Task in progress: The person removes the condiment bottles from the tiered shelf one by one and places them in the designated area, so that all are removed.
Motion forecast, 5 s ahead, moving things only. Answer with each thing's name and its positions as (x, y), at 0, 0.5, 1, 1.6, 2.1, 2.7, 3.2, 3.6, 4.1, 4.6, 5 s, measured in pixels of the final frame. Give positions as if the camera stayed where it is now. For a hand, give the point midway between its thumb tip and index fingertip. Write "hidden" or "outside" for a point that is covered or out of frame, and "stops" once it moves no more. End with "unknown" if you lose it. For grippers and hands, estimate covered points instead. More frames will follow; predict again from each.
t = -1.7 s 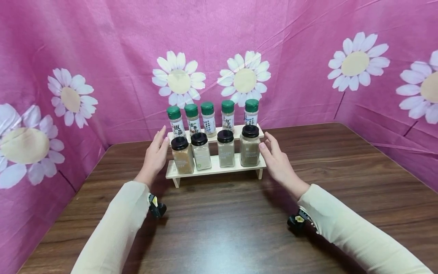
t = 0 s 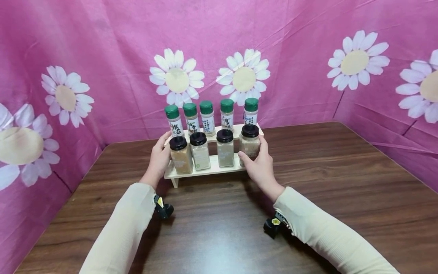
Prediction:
black-lidded square jar of tan-brown spice: (250, 146) (250, 145) (253, 135) (262, 121) (278, 114) (289, 118) (290, 125) (288, 132) (289, 136) stops
right hand: (254, 143) (254, 142) (257, 133) (266, 118) (281, 110) (294, 116) (297, 124) (297, 130) (297, 134) stops

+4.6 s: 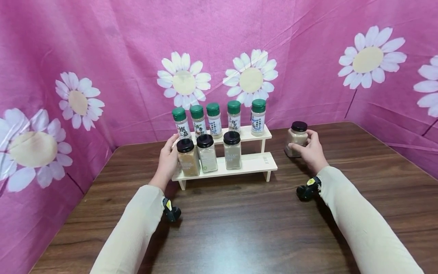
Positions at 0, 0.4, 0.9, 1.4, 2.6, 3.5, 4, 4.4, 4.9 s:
right hand: (304, 138) (304, 138) (307, 129) (304, 105) (249, 135) (239, 149) stops

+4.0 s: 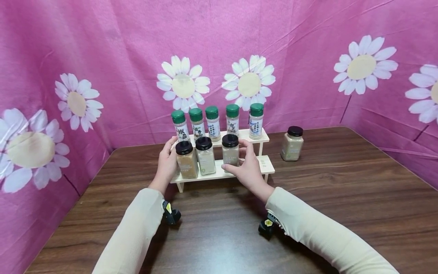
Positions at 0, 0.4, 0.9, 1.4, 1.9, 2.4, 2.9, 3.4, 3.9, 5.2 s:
black-lidded square jar of gray-green spice: (231, 154) (231, 154) (231, 154) (233, 155) (236, 154) (244, 151) (255, 147) (268, 146) (280, 146) (316, 146)
right hand: (235, 154) (235, 154) (234, 154) (237, 155) (240, 153) (249, 149) (260, 144) (275, 143) (288, 143) (324, 139)

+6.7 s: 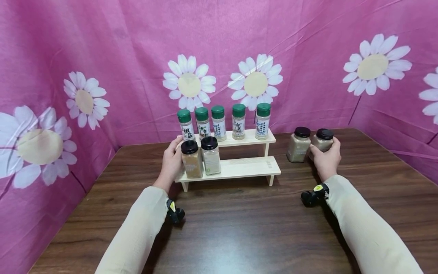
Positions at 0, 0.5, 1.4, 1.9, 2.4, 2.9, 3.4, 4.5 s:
right hand: (329, 140) (329, 141) (336, 120) (324, 109) (303, 113) (282, 125) (256, 139) (221, 154)

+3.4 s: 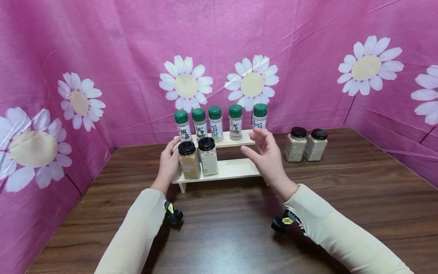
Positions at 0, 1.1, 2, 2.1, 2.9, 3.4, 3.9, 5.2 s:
black-lidded square jar of off-white powder: (208, 157) (208, 157) (208, 156) (207, 156) (212, 156) (218, 153) (225, 150) (268, 147)
right hand: (253, 139) (218, 154) (210, 157) (210, 157) (213, 156) (219, 152) (228, 149) (272, 143)

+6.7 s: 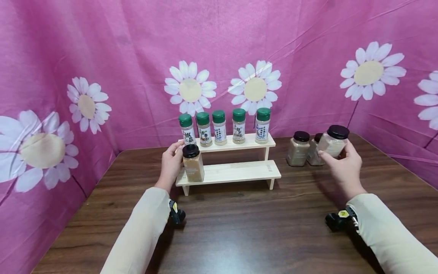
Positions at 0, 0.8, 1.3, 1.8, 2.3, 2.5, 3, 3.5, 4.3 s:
black-lidded square jar of off-white powder: (332, 145) (344, 145) (339, 148) stops
right hand: (333, 145) (350, 143) (342, 150) (342, 150) (351, 142) (358, 137) (354, 120) (328, 114) (278, 128)

